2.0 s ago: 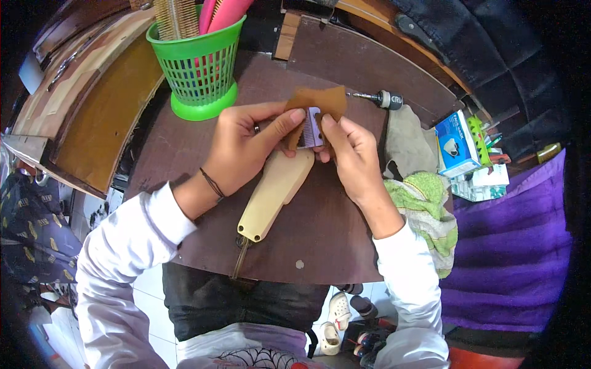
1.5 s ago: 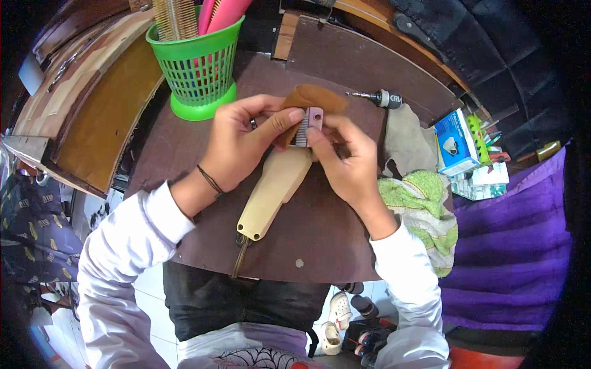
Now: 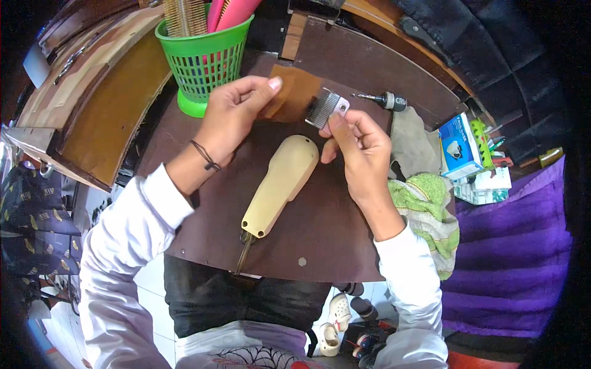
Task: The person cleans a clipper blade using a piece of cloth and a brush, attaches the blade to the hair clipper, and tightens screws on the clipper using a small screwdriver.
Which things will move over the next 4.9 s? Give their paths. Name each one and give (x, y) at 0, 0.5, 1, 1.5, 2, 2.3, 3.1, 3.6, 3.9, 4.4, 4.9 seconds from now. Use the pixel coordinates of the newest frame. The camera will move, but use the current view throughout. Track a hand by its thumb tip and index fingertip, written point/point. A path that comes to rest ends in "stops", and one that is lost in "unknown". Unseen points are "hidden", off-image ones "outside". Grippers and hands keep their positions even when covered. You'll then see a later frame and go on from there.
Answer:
brown cloth piece: (292, 94) (307, 101) (319, 94) (318, 115) (306, 93) (315, 93) (276, 80) (268, 84) (260, 102) (240, 107) (240, 107)
metal clipper blade: (327, 109) (320, 118) (318, 118) (312, 140) (329, 109) (320, 115) (327, 120) (296, 122) stops
cream and black hair clipper: (280, 185) (280, 185) (280, 185) (280, 185) (280, 185) (280, 185) (280, 185) (280, 185) (280, 185) (282, 179) (250, 150)
black cleaning brush: hidden hidden hidden hidden hidden hidden (320, 105) (320, 105) (339, 119) (362, 111) (332, 125)
left hand: (280, 93)/(282, 97) (304, 118)/(309, 126) (289, 91)/(303, 110) (306, 127)/(304, 122) (292, 100)/(296, 99) (303, 127)/(300, 129) (277, 86)/(272, 85) (275, 92)/(278, 81) (284, 110)/(281, 94) (325, 191)/(311, 148) (280, 127)/(292, 114)
right hand: (334, 124)/(328, 125) (321, 133)/(319, 133) (323, 133)/(321, 133) (328, 129)/(326, 131) (346, 121)/(340, 125) (323, 133)/(320, 135) (342, 125)/(342, 126) (327, 135)/(321, 120) (351, 135)/(354, 117) (373, 120)/(373, 114) (343, 130)/(341, 126)

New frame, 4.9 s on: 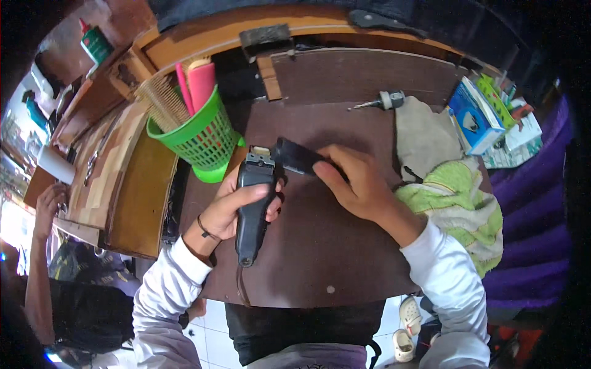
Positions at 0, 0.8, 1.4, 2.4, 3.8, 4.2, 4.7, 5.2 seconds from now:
cream and black hair clipper: (254, 207) (260, 212) (266, 215) (270, 218) (260, 220) (261, 219) (260, 221) (263, 215)
black cleaning brush: (314, 163) (311, 158) (315, 155) (324, 150) (308, 172) (304, 178) (304, 169) (316, 154)
left hand: (260, 189)/(274, 169) (272, 215)/(281, 165) (284, 212)/(283, 170) (294, 221)/(291, 181) (276, 214)/(283, 182) (278, 214)/(282, 179) (271, 208)/(277, 181) (266, 183)/(287, 177)
right hand: (318, 170)/(319, 163) (302, 179)/(318, 172) (311, 174)/(329, 167) (310, 175)/(330, 167) (307, 185)/(321, 169) (303, 189)/(317, 178) (303, 186)/(320, 179) (315, 170)/(329, 170)

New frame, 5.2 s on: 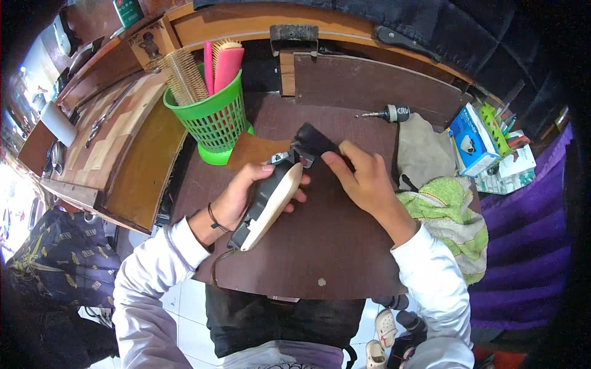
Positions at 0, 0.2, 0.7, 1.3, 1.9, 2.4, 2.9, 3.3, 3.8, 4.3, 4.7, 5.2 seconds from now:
cream and black hair clipper: (268, 201) (262, 207) (261, 202) (262, 202) (266, 206) (271, 208) (273, 205) (270, 201) (267, 200) (271, 205) (271, 207) (273, 220)
black cleaning brush: (329, 149) (311, 177) (314, 159) (314, 156) (310, 161) (318, 152) (330, 147) (330, 146) (334, 144) (334, 154) (340, 145) (318, 169)
left hand: (282, 168)/(299, 167) (277, 194)/(298, 181) (273, 190)/(293, 172) (277, 195)/(294, 170) (290, 198)/(286, 161) (295, 210)/(291, 163) (298, 208)/(291, 164) (295, 203)/(290, 164) (289, 203)/(291, 163) (289, 208)/(296, 167) (292, 214)/(303, 167) (298, 215)/(304, 172)
right hand: (328, 163)/(339, 165) (311, 186)/(325, 180) (312, 173)/(328, 174) (316, 170)/(328, 176) (310, 174)/(327, 174) (318, 167)/(338, 168) (326, 161)/(342, 161) (326, 160)/(345, 164) (330, 158)/(349, 161) (324, 168)/(346, 164) (331, 163)/(352, 164) (318, 176)/(341, 177)

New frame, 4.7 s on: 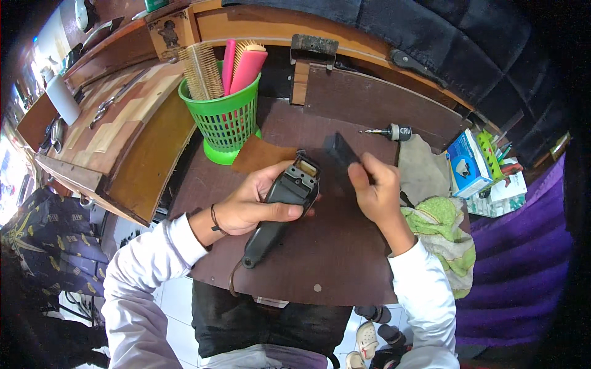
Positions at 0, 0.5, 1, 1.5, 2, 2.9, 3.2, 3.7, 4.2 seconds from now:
cream and black hair clipper: (282, 210) (280, 223) (280, 220) (281, 221) (276, 224) (272, 225) (276, 225) stops
black cleaning brush: (349, 158) (326, 178) (332, 167) (339, 159) (335, 175) (320, 185) (336, 177) (322, 189) (329, 188)
left hand: (303, 218)/(315, 175) (305, 221)/(312, 180) (303, 218)/(308, 174) (303, 217)/(313, 176) (302, 216)/(313, 178) (296, 212)/(304, 191) (298, 214)/(308, 187) (299, 232)/(310, 198) (298, 233)/(313, 198)
right hand: (340, 174)/(359, 177) (326, 185)/(347, 188) (325, 181)/(343, 186) (337, 169)/(353, 179) (332, 183)/(350, 187) (320, 186)/(343, 192) (327, 186)/(350, 187) (326, 190)/(341, 196) (331, 187)/(349, 200)

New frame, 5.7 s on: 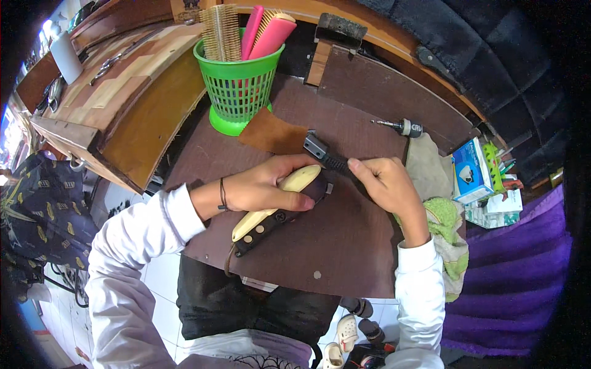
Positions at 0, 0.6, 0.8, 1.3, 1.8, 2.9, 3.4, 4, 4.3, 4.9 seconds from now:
cream and black hair clipper: (281, 208) (280, 205) (280, 204) (278, 200) (280, 195) (301, 203) (293, 206) (293, 206) (297, 207) (287, 204)
black cleaning brush: (344, 167) (341, 171) (335, 161) (351, 144) (366, 146) (356, 136) stops
screwdriver with clear purple handle: hidden hidden hidden hidden hidden hidden hidden (242, 43) (326, 68) (370, 152)
left hand: (309, 211)/(324, 176) (311, 206)/(325, 180) (307, 205)/(324, 178) (302, 198)/(323, 174) (301, 183)/(317, 163) (319, 197)/(324, 162) (305, 190)/(309, 161) (308, 178)/(309, 146) (312, 211)/(318, 160) (294, 223)/(326, 179)
right hand: (353, 163)/(370, 183) (347, 165)/(359, 184) (346, 163)/(363, 181) (353, 156)/(368, 171) (370, 156)/(378, 151) (354, 112)/(353, 94) (244, 84)/(240, 86) (252, 62)/(247, 48) (346, 48)/(358, 59) (385, 135)/(371, 131)

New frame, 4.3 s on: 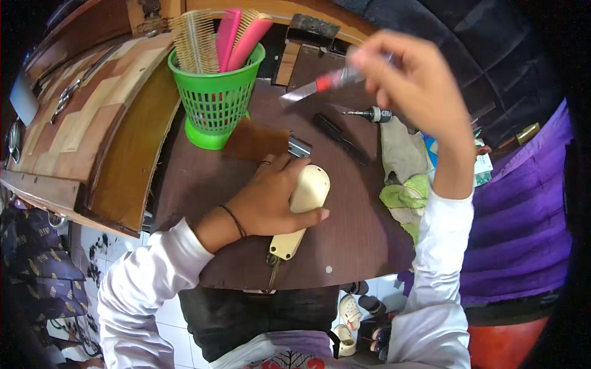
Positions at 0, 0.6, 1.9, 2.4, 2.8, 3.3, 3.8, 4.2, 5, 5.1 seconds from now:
screwdriver with clear purple handle: (331, 81) (366, 152) (369, 157) (371, 160) (371, 159) (370, 159) (366, 159) stops
left hand: (317, 213)/(314, 164) (303, 228)/(322, 180) (300, 233)/(324, 181) (303, 232)/(326, 183) (301, 234)/(326, 182) (301, 233)/(326, 183) (303, 233)/(328, 183) stops
right hand: (354, 64)/(359, 71) (381, 136)/(363, 132) (377, 147)/(380, 117) (379, 154)/(377, 120) (383, 153)/(379, 118) (374, 155)/(379, 119) (359, 156)/(382, 129) (353, 168)/(364, 131) (364, 162)/(381, 130) (357, 163)/(372, 128)

